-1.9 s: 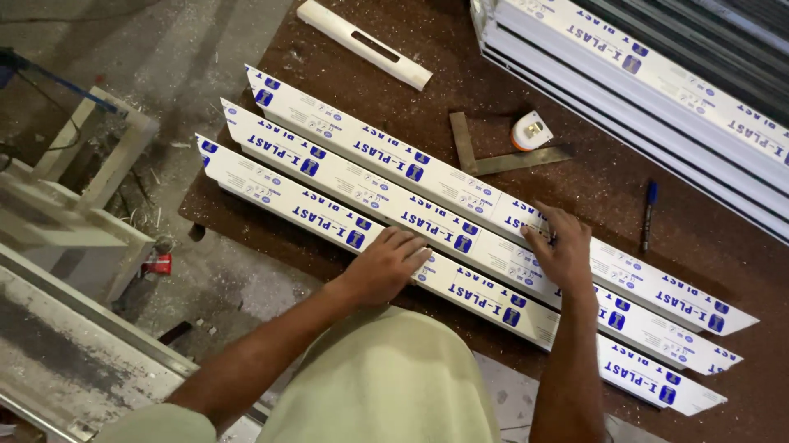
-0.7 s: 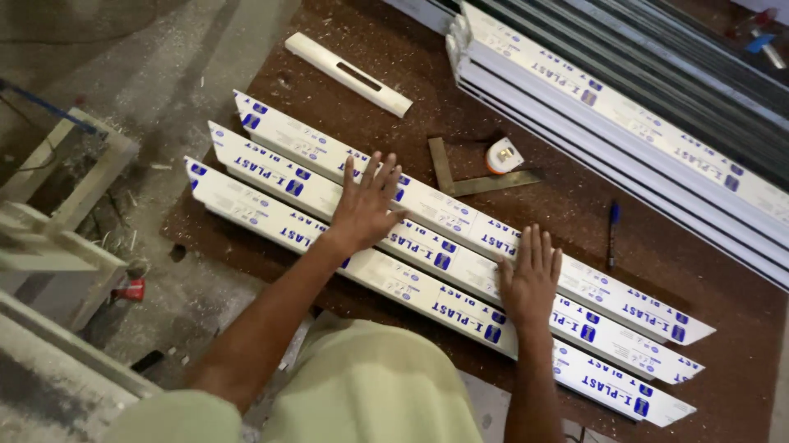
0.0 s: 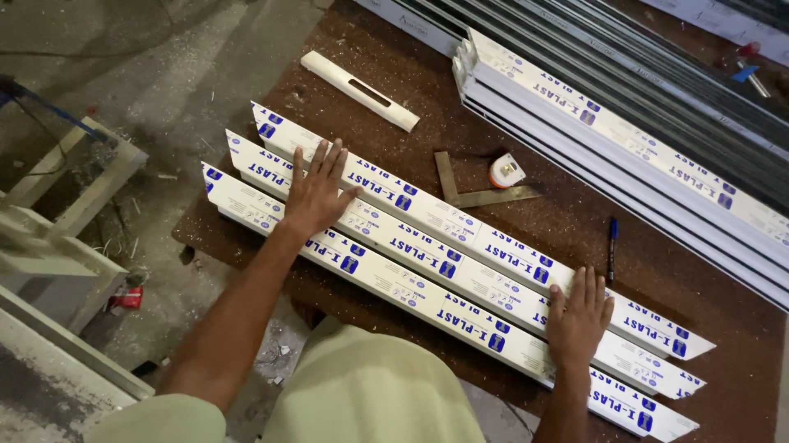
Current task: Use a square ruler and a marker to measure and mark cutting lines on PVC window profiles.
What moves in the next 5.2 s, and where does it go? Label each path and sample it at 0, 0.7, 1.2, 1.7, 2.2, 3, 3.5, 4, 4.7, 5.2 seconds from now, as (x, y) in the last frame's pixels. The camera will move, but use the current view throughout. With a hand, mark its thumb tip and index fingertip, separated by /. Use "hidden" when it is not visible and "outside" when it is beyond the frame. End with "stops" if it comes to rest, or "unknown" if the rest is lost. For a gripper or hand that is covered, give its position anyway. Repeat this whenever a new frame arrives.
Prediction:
cream slotted PVC template: (360, 91) (360, 91) (360, 91) (340, 96) (404, 116) (366, 409) (379, 375) (342, 353) (346, 329) (347, 335)
left hand: (359, 189)/(344, 148) (350, 168)/(336, 135) (349, 136)/(343, 119) (373, 143)/(373, 113) (408, 139)/(412, 136) (406, 428)/(428, 414) (379, 382)/(362, 355) (359, 328)/(357, 321) (357, 312)/(354, 307) (361, 311)/(359, 310)
right hand: (556, 287)/(584, 267) (549, 272)/(577, 254) (549, 272)/(577, 256) (534, 279)/(561, 263) (534, 277)/(557, 261) (463, 335)/(444, 317) (416, 365)/(401, 349) (410, 360)/(409, 339) (410, 357)/(409, 336) (408, 366)/(409, 342)

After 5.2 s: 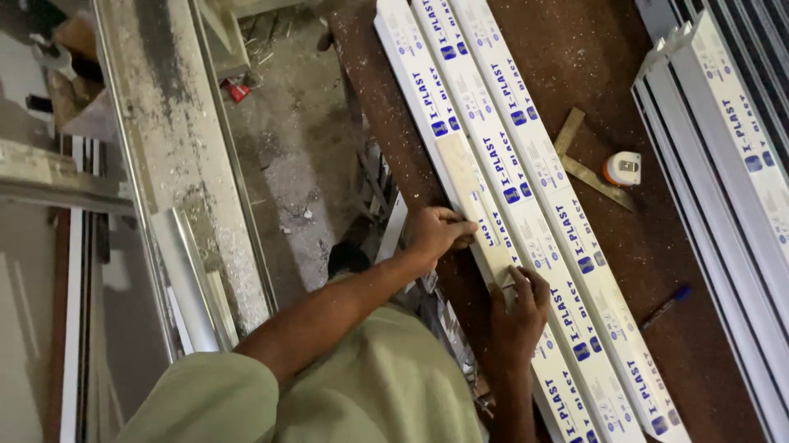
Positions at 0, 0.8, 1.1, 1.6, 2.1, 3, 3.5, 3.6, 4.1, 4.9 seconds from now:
cream slotted PVC template: (477, 215) (490, 127) (535, 150) (524, 225) (522, 242) (536, 206) (542, 208) (544, 209) (549, 205) (540, 211)
white I-PLAST PVC profile: (480, 219) (480, 219) (483, 210) (483, 233) (471, 238) (469, 232) stops
left hand: (474, 223)/(469, 222) (473, 143)/(479, 131) (499, 150)/(519, 149) (515, 226)/(514, 224) (506, 220)/(518, 227) (517, 208)/(522, 216) (512, 207)/(522, 217) (510, 203)/(520, 217) (512, 204)/(522, 213) (506, 209)/(513, 215)
right hand: (496, 289)/(510, 270) (477, 241)/(520, 227) (510, 260)/(548, 236) (528, 308)/(547, 309) (507, 300)/(508, 299) (506, 252)/(501, 265) (505, 248)/(499, 262) (505, 246)/(502, 262) (512, 241)/(507, 256) (510, 241)/(506, 256)

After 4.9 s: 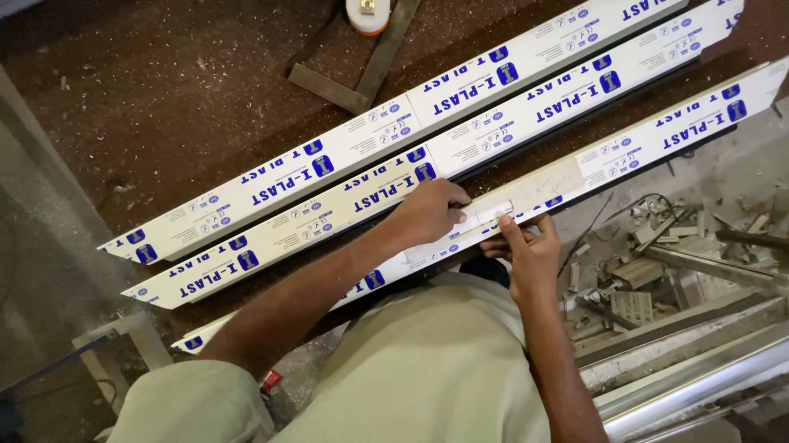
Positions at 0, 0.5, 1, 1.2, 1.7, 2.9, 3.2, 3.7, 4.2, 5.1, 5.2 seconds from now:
white I-PLAST PVC profile: (469, 226) (466, 230) (470, 228) (468, 228) (466, 228) (461, 217) (463, 214) stops
left hand: (465, 218)/(466, 203) (461, 222)/(462, 207) (461, 220)/(473, 200) (461, 221)/(471, 202) (463, 219)/(469, 201) (460, 209)/(458, 195) (463, 202)/(463, 190) (463, 201)/(467, 190) (462, 203)/(464, 187) (474, 224)/(463, 189) (474, 222)/(463, 189)
right hand: (504, 218)/(514, 212) (501, 222)/(511, 217) (503, 218)/(511, 211) (501, 219)/(513, 209) (502, 218)/(512, 212) (501, 205)/(508, 201) (512, 215)/(522, 228) (502, 213)/(502, 162) (502, 200)/(499, 165) stops

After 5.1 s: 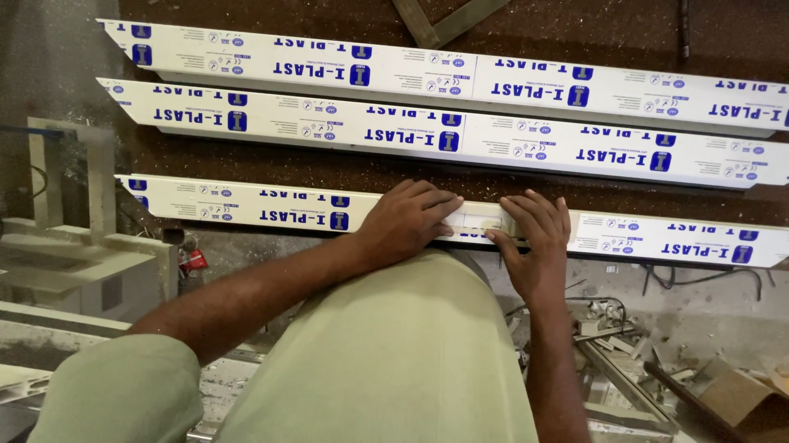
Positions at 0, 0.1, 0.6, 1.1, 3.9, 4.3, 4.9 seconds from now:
cream slotted PVC template: (473, 220) (474, 221) (471, 226) (475, 221) (490, 185) (489, 185) (498, 200)
white I-PLAST PVC profile: (451, 220) (450, 221) (448, 224) (451, 221) (463, 186) (464, 187) (473, 201)
blue and black marker: (684, 27) (684, 27) (684, 27) outside hidden hidden (527, 315)
left hand: (449, 238)/(459, 201) (451, 236)/(459, 202) (446, 239)/(455, 204) (448, 233)/(458, 198) (468, 201)/(475, 167) (469, 200)/(474, 166) (471, 220)/(482, 189)
right hand: (486, 233)/(503, 201) (487, 232)/(503, 200) (560, 188)/(575, 167) (688, 26)/(696, 18) unknown

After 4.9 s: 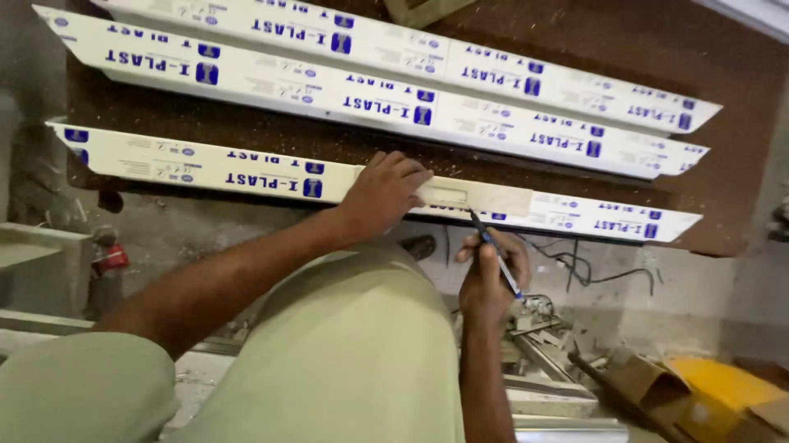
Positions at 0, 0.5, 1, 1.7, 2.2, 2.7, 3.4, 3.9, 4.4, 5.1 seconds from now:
blue and black marker: (496, 256) (457, 235) (467, 237) (442, 235) (441, 233) (446, 233) (457, 234) (466, 236) (463, 242) (464, 242)
right hand: (490, 247)/(489, 234) (446, 221)/(452, 216) (461, 231)/(466, 220) (435, 227)/(442, 223) (435, 224)/(443, 221) (440, 224)/(446, 222) (452, 225)/(460, 222) (461, 227)/(468, 224) (459, 232)/(467, 230) (459, 232)/(464, 230)

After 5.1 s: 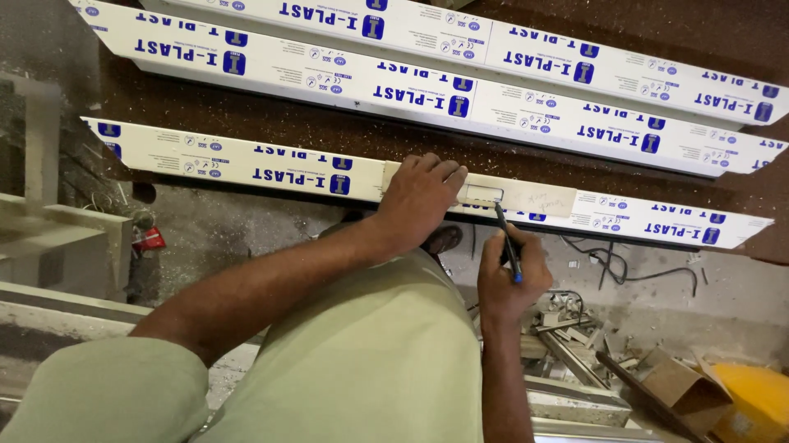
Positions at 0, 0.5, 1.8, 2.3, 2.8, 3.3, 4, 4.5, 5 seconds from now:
cream slotted PVC template: (480, 192) (480, 195) (478, 223) stops
white I-PLAST PVC profile: (452, 191) (453, 194) (450, 223) stops
blue and black marker: (508, 242) (549, 235) (539, 280) (527, 284) (499, 261) (492, 256) (492, 257) (485, 256) (462, 255)
left hand: (450, 197)/(462, 167) (451, 204)/(462, 173) (447, 215)/(454, 200) (446, 215)/(452, 199) (444, 213)/(451, 196) (447, 212)/(451, 195) stops
right hand: (503, 232)/(509, 229) (535, 227)/(537, 208) (530, 269)/(544, 249) (517, 268)/(526, 264) (493, 248)/(505, 242) (490, 243)/(501, 239) (491, 243)/(499, 239) (481, 242)/(490, 239) (456, 242)/(465, 236)

